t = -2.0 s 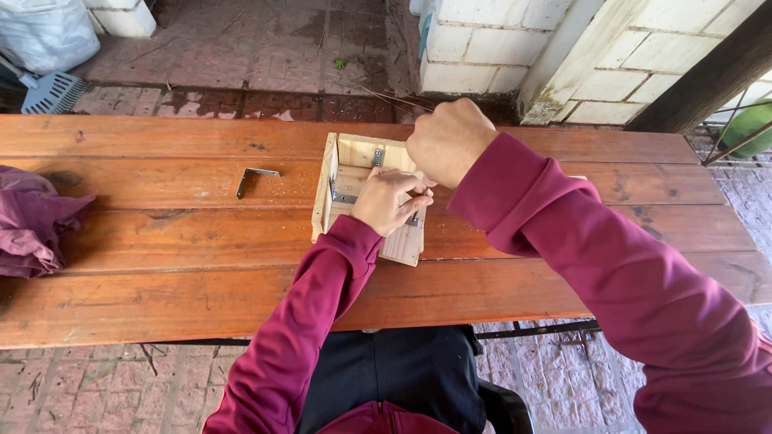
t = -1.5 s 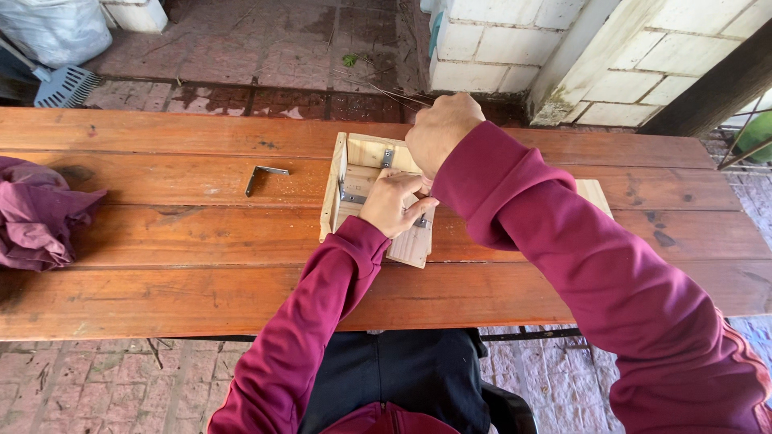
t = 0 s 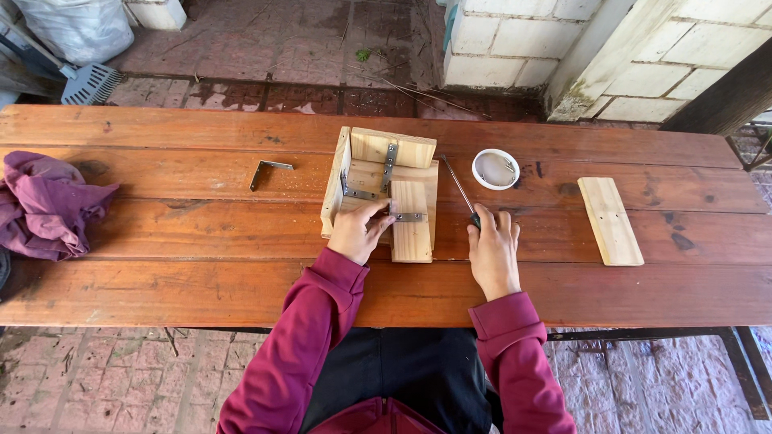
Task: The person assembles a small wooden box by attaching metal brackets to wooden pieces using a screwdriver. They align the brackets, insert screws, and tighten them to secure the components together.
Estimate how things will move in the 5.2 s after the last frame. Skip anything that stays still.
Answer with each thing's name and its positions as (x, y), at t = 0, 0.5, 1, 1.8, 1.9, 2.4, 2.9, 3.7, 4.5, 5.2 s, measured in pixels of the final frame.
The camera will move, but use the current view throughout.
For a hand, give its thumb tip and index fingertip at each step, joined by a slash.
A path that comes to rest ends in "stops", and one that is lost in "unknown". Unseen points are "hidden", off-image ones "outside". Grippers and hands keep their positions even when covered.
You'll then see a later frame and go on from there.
partly assembled wooden box: (374, 181) (374, 181) (374, 181) (374, 181) (374, 181) (378, 191) (372, 191) (363, 214) (376, 220) (376, 220)
small wooden side panel with metal bracket: (410, 221) (409, 220) (442, 234) (440, 227) (443, 225) (443, 227) (450, 227) (435, 205) (421, 174) (408, 188)
left hand: (394, 216)/(393, 202) (385, 222)/(389, 203) (392, 262)/(394, 243) (383, 263)/(384, 256) (343, 240)/(344, 245) (370, 136)/(371, 113) (343, 148)/(341, 141) (324, 218)/(304, 220) (392, 198)/(392, 179) (371, 203)/(379, 200)
right hand: (473, 229)/(477, 207) (394, 265)/(428, 233) (423, 271)/(464, 247) (419, 266)/(447, 247) (420, 264)/(451, 245) (420, 266)/(449, 247) (424, 265)/(457, 246) (424, 249)/(443, 229) (434, 219)/(436, 202) (436, 229)/(429, 202)

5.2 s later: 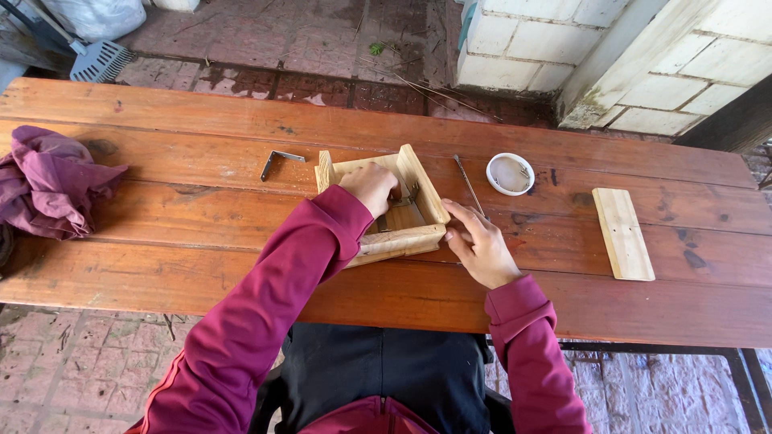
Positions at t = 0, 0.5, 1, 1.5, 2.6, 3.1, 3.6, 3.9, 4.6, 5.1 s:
right hand: (449, 231)/(444, 203) (422, 201)/(423, 186) (431, 195)/(431, 179) (429, 195)/(427, 182) (432, 196)/(426, 185) (433, 196)/(427, 186) (431, 196)/(425, 182) (429, 196)/(423, 182) (462, 191)/(449, 179) (503, 180)/(498, 176)

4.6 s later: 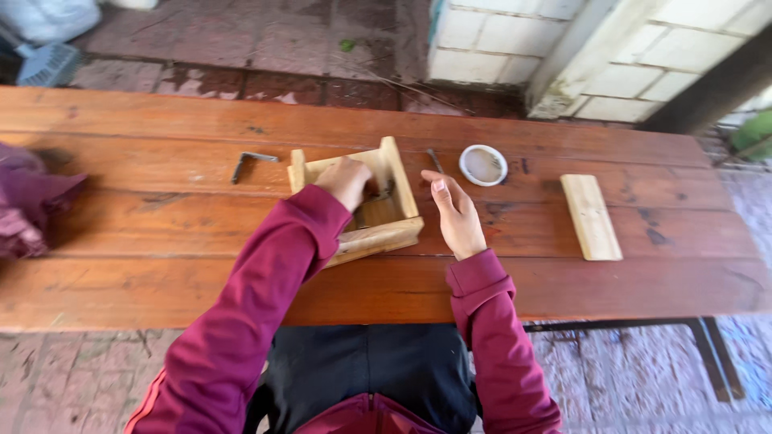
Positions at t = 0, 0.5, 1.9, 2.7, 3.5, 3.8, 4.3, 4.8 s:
small wooden side panel with metal bracket: (398, 178) (402, 178) (404, 197) hidden hidden hidden hidden hidden
left hand: (363, 190)/(371, 187) (363, 190)/(371, 188) (360, 183)/(358, 170) (352, 179)/(357, 167) (351, 179)/(357, 168) (351, 176)/(358, 167) stops
right hand: (439, 183)/(426, 171) (478, 171)/(473, 167) (377, 165)/(371, 168) (382, 175)/(379, 178) (379, 175)/(380, 173) (380, 177)/(381, 176) (376, 177)/(374, 169) (379, 179)/(375, 171)

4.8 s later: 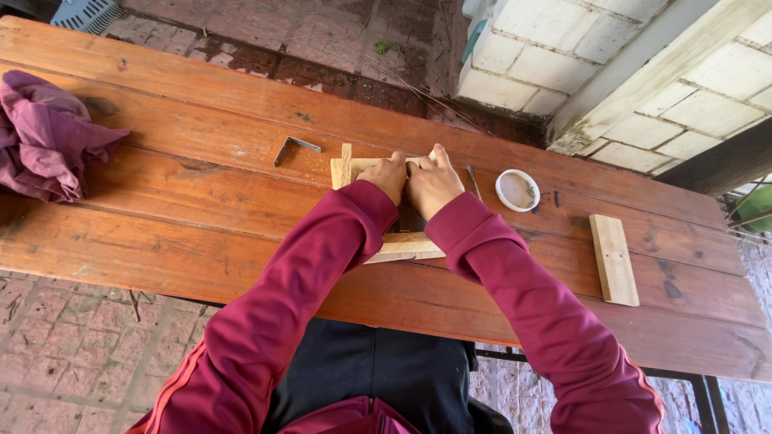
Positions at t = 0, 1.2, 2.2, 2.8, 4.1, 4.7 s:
partly assembled wooden box: (402, 229) (406, 212) (391, 206) (401, 213) (406, 231) (404, 229)
small wooden side panel with metal bracket: hidden (449, 191) (442, 195) (406, 165) (355, 205) (357, 199)
screwdriver with black and green handle: (475, 186) (490, 216) (438, 140) (476, 215) (479, 212) (428, 201)
left hand: (390, 174)/(396, 171) (398, 190)/(399, 189) (363, 265)/(336, 226) (335, 191)/(319, 171) (350, 248)/(341, 190) (356, 235)/(349, 196)
right hand: (417, 187)/(413, 178) (486, 220)/(494, 217) (436, 163)/(441, 148) (469, 243)/(466, 243) (513, 220)/(505, 202) (459, 193)/(456, 190)

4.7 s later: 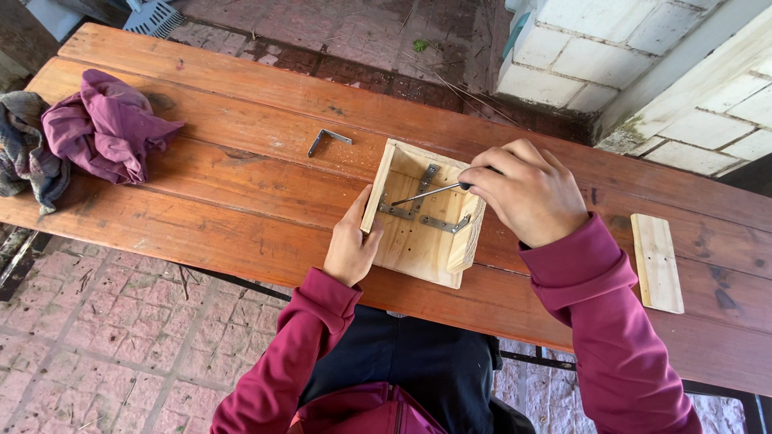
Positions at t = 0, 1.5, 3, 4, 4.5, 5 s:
partly assembled wooden box: (425, 218) (421, 226) (420, 231) (419, 236) (415, 251) (421, 231)
small wooden side panel with metal bracket: (379, 187) (378, 188) (377, 191) (376, 193) (373, 212) (379, 190)
screwdriver with black and green handle: (446, 188) (401, 192) (398, 199) (397, 202) (400, 199) (402, 196)
right hand: (477, 180)/(473, 178) (409, 154)/(423, 154) (408, 166)/(407, 155) (411, 136)/(415, 144) (380, 143)/(391, 148) (417, 152)/(426, 151)

